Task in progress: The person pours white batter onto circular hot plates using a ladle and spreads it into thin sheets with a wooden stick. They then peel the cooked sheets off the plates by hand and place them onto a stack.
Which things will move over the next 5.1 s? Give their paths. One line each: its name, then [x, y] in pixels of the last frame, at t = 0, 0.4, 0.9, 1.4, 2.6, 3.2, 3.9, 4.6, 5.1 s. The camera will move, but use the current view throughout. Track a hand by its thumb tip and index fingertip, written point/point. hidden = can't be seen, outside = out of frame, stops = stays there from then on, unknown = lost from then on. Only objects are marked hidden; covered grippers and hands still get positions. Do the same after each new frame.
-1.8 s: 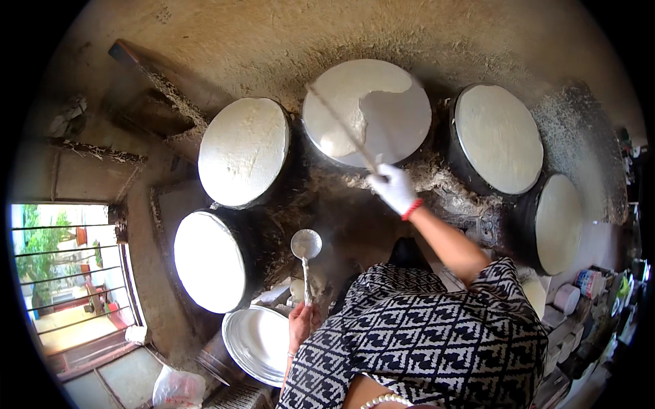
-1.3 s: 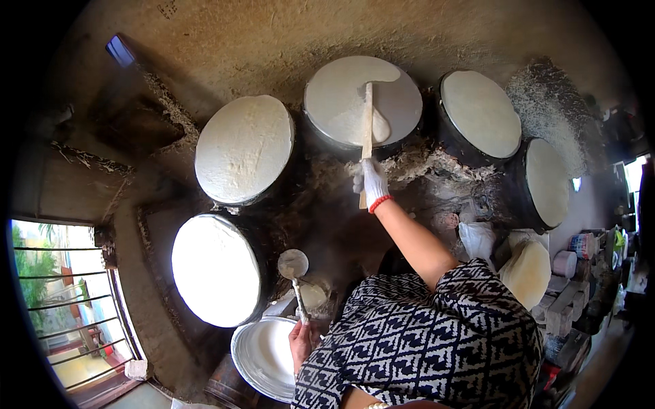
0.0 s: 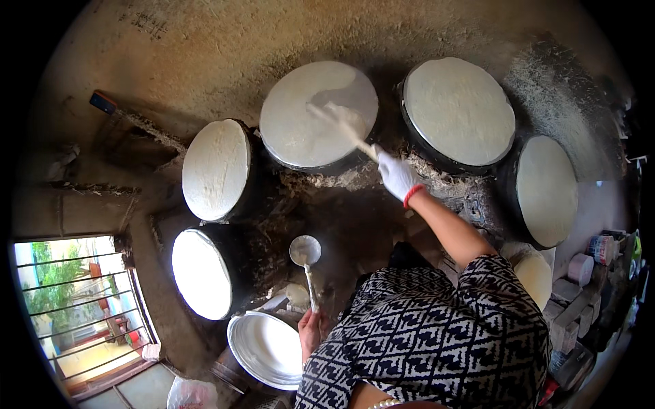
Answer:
metal ladle: [308, 270] [314, 260] [312, 251] [294, 247] [279, 139] [282, 145] [315, 294] [285, 359] [261, 397]
wooden spreading stick: [350, 134] [361, 122] [358, 86] [351, 96] [366, 107] [351, 117] [354, 121] [276, 374] [278, 408]
left hand: [315, 308]/[322, 310] [323, 301]/[331, 303] [324, 294]/[330, 289] [310, 291]/[316, 283] [285, 161]/[291, 166] [273, 186]/[291, 174] [323, 319]/[331, 315] [305, 365]/[310, 362] [282, 404]/[280, 398]
right hand: [379, 164]/[372, 147] [395, 150]/[387, 134] [383, 116]/[380, 99] [378, 119]/[375, 115] [374, 148]/[378, 130] [377, 155]/[373, 142] [382, 146]/[375, 136] [303, 375]/[286, 349] [231, 275]/[227, 277]

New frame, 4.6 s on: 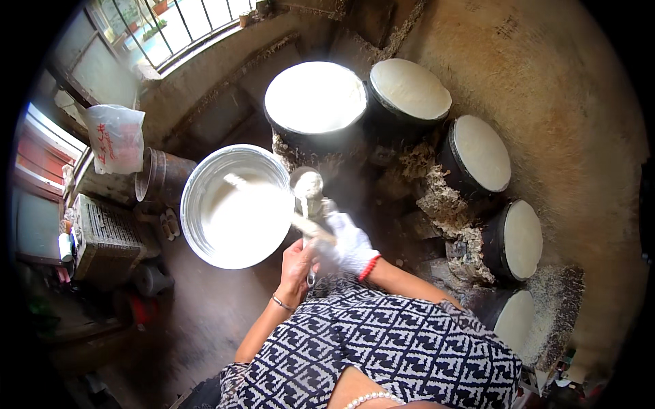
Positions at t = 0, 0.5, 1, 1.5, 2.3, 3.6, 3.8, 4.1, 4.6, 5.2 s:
metal ladle: [306, 215] [207, 214] [231, 188] [261, 147] [395, 246] [383, 159] [198, 136] [105, 180] [144, 171] [152, 192]
wooden spreading stick: [287, 213] [206, 245] [233, 219] [243, 178] [338, 250] [339, 182] [177, 163] [90, 197] [184, 160] [167, 171]
thin round cooked sheet: [315, 97] [312, 98] [313, 93] [421, 55] outside [497, 299] [444, 305] hidden hidden hidden
left hand: [317, 240]/[320, 243] [220, 246]/[222, 239] [243, 219]/[245, 214] [254, 191]/[260, 184] [347, 263]/[360, 264] [336, 210]/[352, 203] [193, 182]/[203, 183] [112, 202]/[116, 208] [144, 189]/[147, 191] [141, 213]/[142, 212]
right hand: [319, 242]/[333, 208] [360, 125]/[353, 122] [328, 117]/[316, 114] [458, 103]/[467, 100] outside/[549, 403] [461, 305]/[468, 299] [371, 235]/[387, 223] [117, 211]/[109, 198] [190, 179]/[190, 177] [168, 180]/[167, 174]

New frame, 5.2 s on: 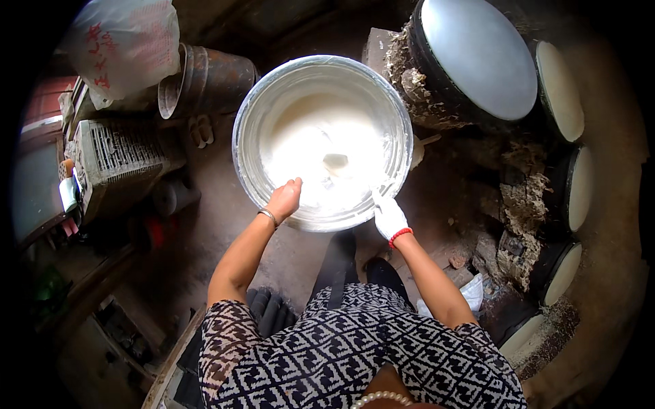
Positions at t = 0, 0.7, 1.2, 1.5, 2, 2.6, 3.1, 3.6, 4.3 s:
metal ladle: [319, 171] [293, 187] [211, 217] [310, 179] [279, 190] [536, 98] [563, 46] [521, 40] [518, 11]
wooden spreading stick: [375, 190] [370, 177] [348, 101] [389, 237] [441, 200] [536, 102] [544, 92] [529, 76] [523, 59]
left hand: [294, 188]/[294, 186] [278, 239]/[287, 236] [255, 293]/[271, 280] [310, 190]/[315, 192] [281, 221]/[289, 223] [521, 162]/[527, 155] [561, 55]/[558, 60] [515, 64]/[512, 67] [514, 28]/[509, 30]
right hand: [378, 208]/[372, 191] [408, 223]/[403, 214] [430, 234]/[424, 232] [411, 263]/[402, 253] [448, 248]/[454, 231] [528, 145]/[530, 143] [538, 144]/[540, 142] [530, 118]/[529, 115] [512, 99]/[514, 97]

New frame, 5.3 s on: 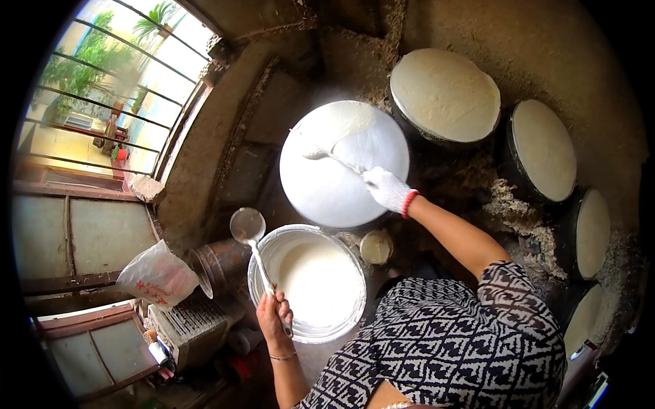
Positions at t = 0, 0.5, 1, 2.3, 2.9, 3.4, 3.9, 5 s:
metal ladle: [258, 258] [282, 304] [303, 311] [339, 299] [315, 315] [295, 349] [299, 336] [352, 311]
wooden spreading stick: [338, 157] [336, 136] [330, 169] [352, 164] [333, 186] [347, 208] [365, 194] [376, 176]
left hand: [270, 294]/[276, 285] [295, 330]/[299, 324] [321, 337]/[324, 329] [360, 322]/[361, 314] [329, 341]/[333, 334] [309, 369]/[312, 362] [308, 362]/[313, 354] [366, 341]/[368, 331]
right hand: [369, 181]/[368, 177] [368, 158]/[366, 157] [378, 172]/[373, 171] [395, 150]/[390, 152] [382, 220]/[387, 216] [352, 238]/[352, 243] [379, 234]/[380, 233] [415, 189]/[411, 185]

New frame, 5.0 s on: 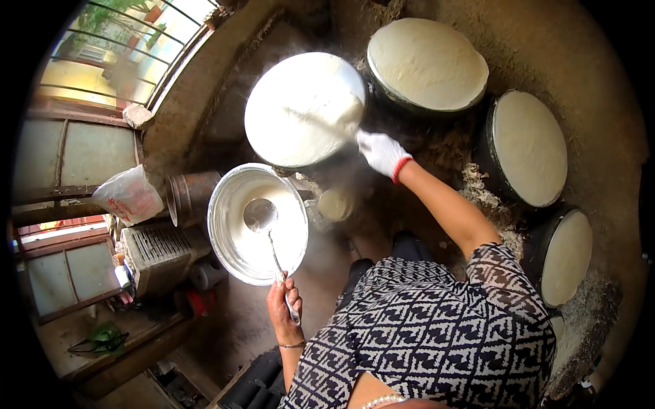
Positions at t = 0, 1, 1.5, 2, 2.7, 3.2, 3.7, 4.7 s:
metal ladle: [273, 248] [271, 223] [265, 213] [254, 194] [274, 148] [218, 167] [240, 253] [258, 249]
wooden spreading stick: [325, 124] [338, 61] [329, 95] [327, 102] [307, 142] [333, 132] [311, 164] [226, 265]
left hand: [279, 283]/[285, 274] [281, 263]/[287, 253] [271, 254]/[279, 243] [257, 233]/[265, 226] [275, 164]/[282, 166] [204, 216]/[224, 200] [230, 273]/[242, 273] [246, 277]/[256, 280]
right hand: [364, 144]/[362, 140] [372, 103]/[374, 99] [360, 110]/[358, 108] [353, 119]/[352, 115] [324, 185]/[323, 176] [349, 157]/[347, 148] [368, 171]/[355, 162] [247, 286]/[252, 253]

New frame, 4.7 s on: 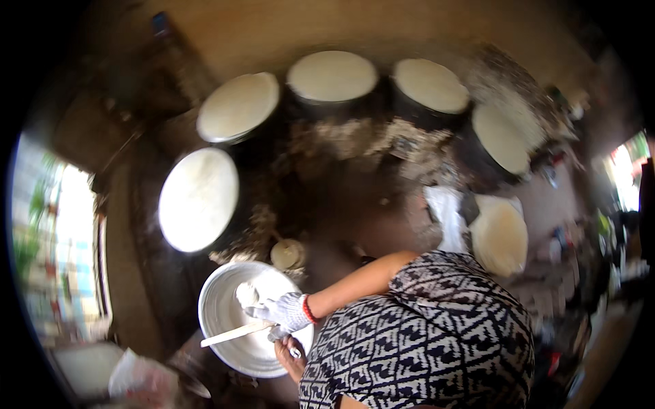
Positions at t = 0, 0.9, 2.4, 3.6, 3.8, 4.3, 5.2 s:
metal ladle: [256, 305] [241, 326] [228, 334] [281, 347] [262, 349] [276, 346] [277, 357]
wooden spreading stick: [243, 331] [250, 349] [224, 356] [289, 368] [242, 350] [269, 308] [283, 317]
thin round cooked sheet: [238, 106] [233, 105] [565, 147] hidden hidden hidden hidden
left hand: [272, 337]/[281, 331] [253, 343]/[253, 336] [242, 326]/[244, 319] [285, 352]/[285, 350] [278, 347]/[285, 346] [290, 364]/[288, 362] [298, 360]/[300, 361]
right hand: [275, 333]/[250, 302] [267, 87]/[282, 75] [557, 159]/[557, 154] [296, 350]/[285, 349] [280, 329]/[275, 331] [278, 306]/[270, 309] [292, 318]/[286, 318]

